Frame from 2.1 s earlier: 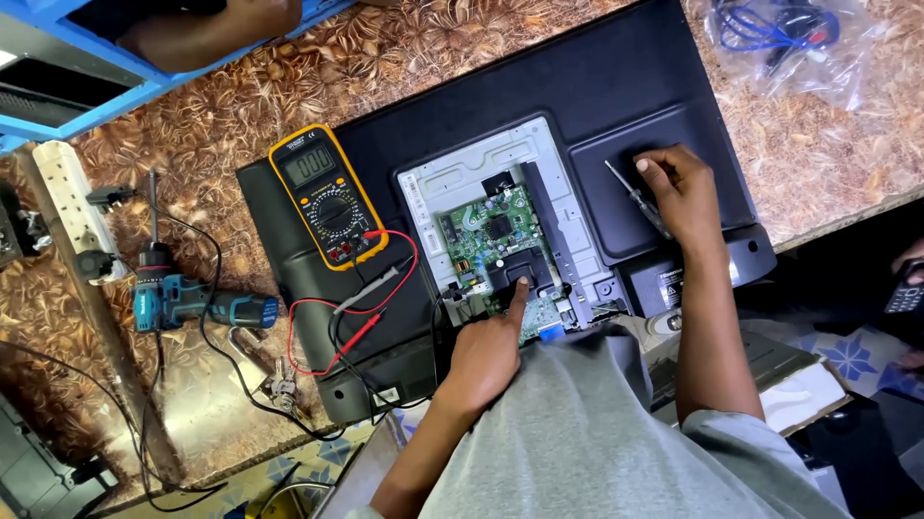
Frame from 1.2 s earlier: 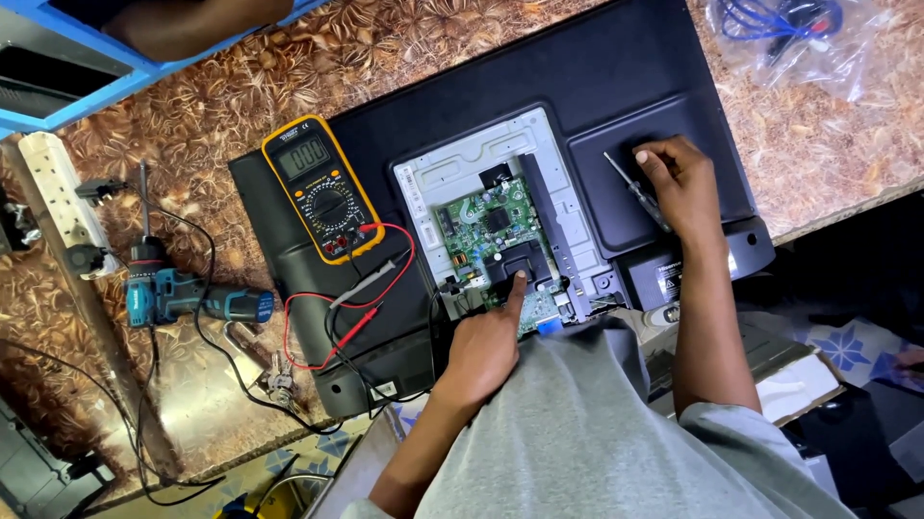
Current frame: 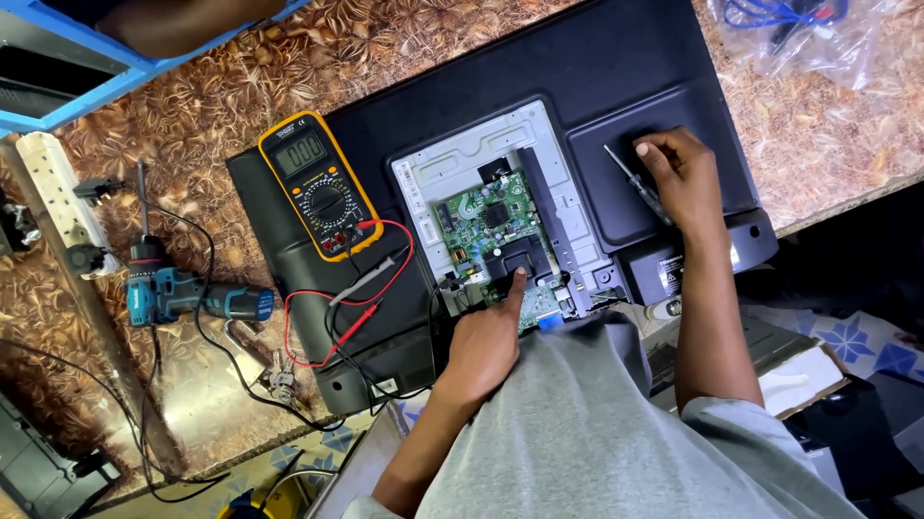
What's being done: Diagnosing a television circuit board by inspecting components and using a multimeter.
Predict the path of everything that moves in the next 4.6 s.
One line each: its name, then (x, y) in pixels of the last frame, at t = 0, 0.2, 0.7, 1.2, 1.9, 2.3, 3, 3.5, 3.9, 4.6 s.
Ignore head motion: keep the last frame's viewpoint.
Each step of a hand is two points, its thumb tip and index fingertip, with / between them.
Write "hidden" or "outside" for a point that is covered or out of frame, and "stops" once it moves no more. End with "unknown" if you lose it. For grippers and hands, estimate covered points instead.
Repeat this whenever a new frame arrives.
left hand: (503, 329)/(520, 275) (504, 329)/(519, 277) (505, 329)/(520, 279) (516, 321)/(521, 280) (525, 321)/(517, 284) (524, 316)/(517, 285) (525, 312)/(515, 284) (527, 302)/(497, 259) (533, 291)/(496, 257) (544, 288)/(497, 257)

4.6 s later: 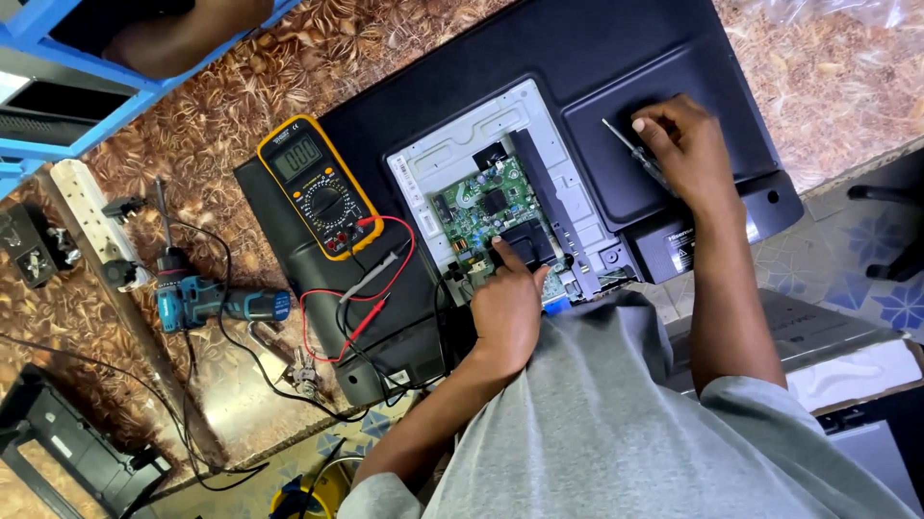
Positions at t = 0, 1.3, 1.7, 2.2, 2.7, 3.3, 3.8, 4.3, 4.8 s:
left hand: (548, 271)/(497, 243) (547, 270)/(496, 240) (545, 270)/(494, 242) (551, 284)/(512, 239) (517, 317)/(524, 263) (514, 314)/(519, 250) (512, 317)/(518, 258) (502, 323)/(522, 258) (502, 324)/(517, 259)

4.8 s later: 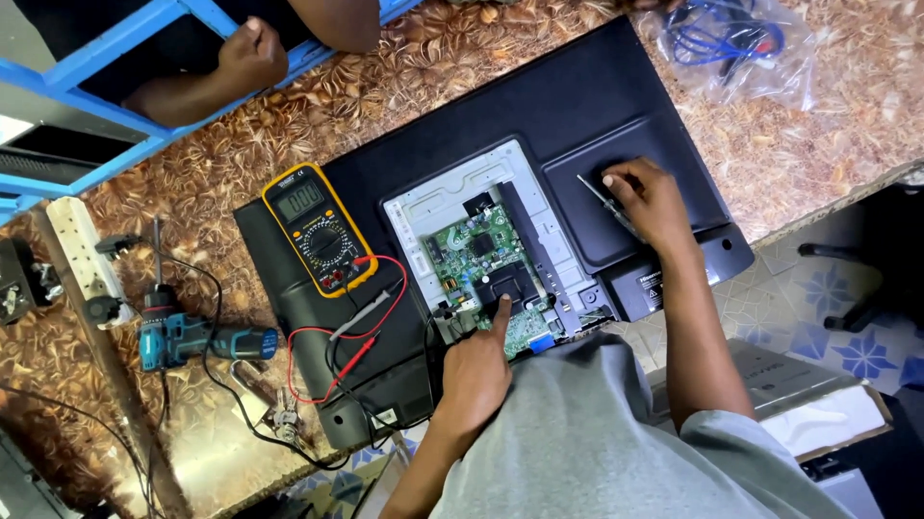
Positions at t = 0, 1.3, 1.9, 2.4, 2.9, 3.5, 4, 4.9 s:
left hand: (490, 359)/(504, 297) (494, 355)/(509, 305) (491, 360)/(507, 307) (508, 338)/(520, 295) (513, 309)/(499, 324) (507, 297)/(480, 304) (510, 300)/(487, 313) (502, 303)/(487, 315)

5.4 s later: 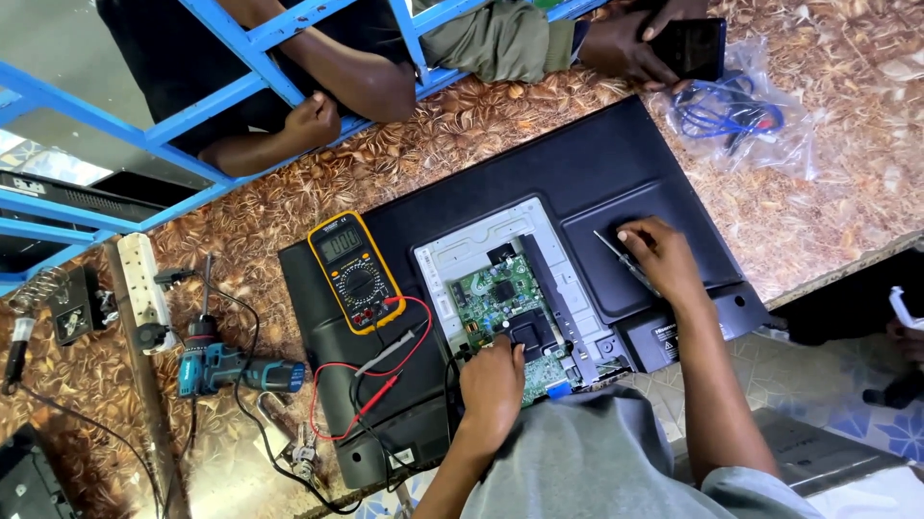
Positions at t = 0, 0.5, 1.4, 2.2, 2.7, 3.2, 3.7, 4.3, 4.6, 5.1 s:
left hand: (520, 346)/(508, 359) (519, 347)/(509, 359) (545, 350)/(535, 354) (524, 380)/(528, 344) (507, 390)/(525, 346) (509, 401)/(525, 341) (510, 398)/(525, 344) (555, 387)/(536, 323) (540, 380)/(523, 321) (521, 391)/(529, 332)

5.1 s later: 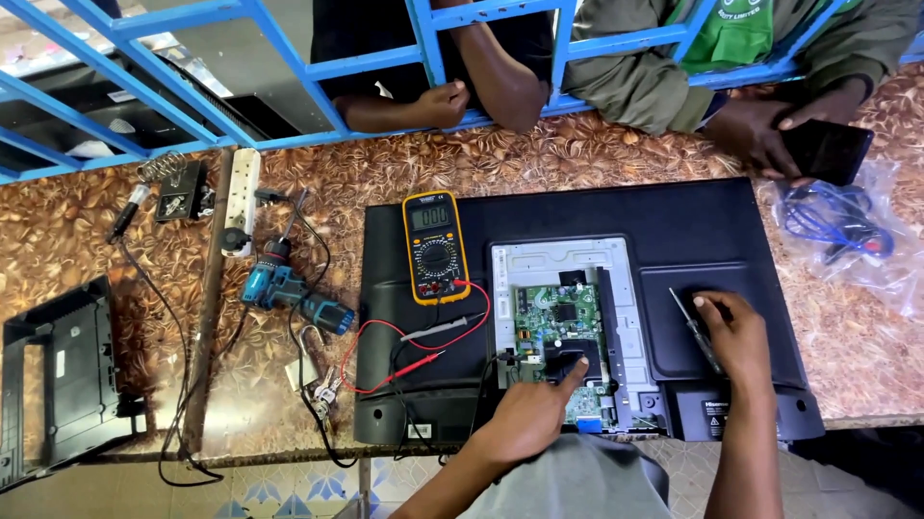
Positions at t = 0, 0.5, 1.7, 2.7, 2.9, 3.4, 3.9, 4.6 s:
left hand: (559, 414)/(585, 361) (551, 414)/(579, 369) (576, 410)/(599, 351) (571, 410)/(588, 365) (568, 414)/(585, 362) (584, 408)/(597, 355) (578, 411)/(584, 373) (579, 409)/(570, 381)

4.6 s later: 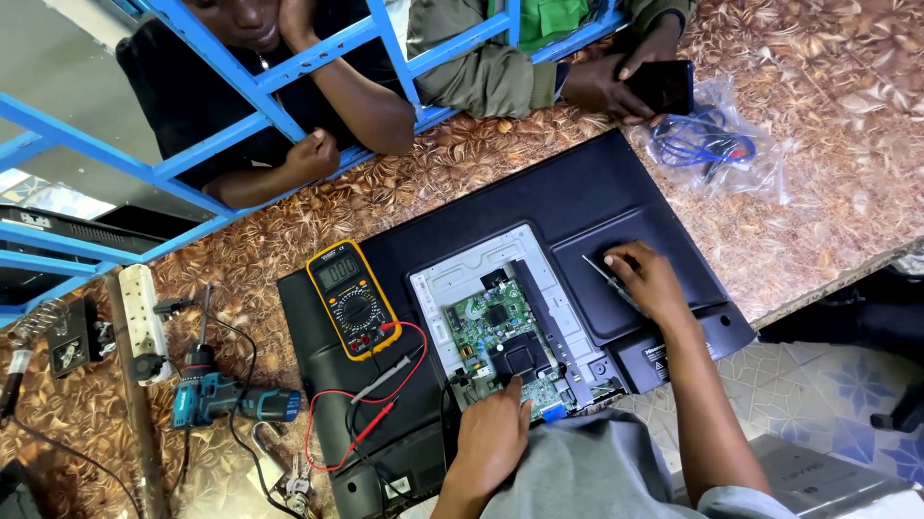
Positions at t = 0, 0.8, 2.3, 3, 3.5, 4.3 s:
left hand: (532, 404)/(517, 379) (536, 415)/(518, 370) (541, 398)/(523, 343) (543, 411)/(528, 362) stops

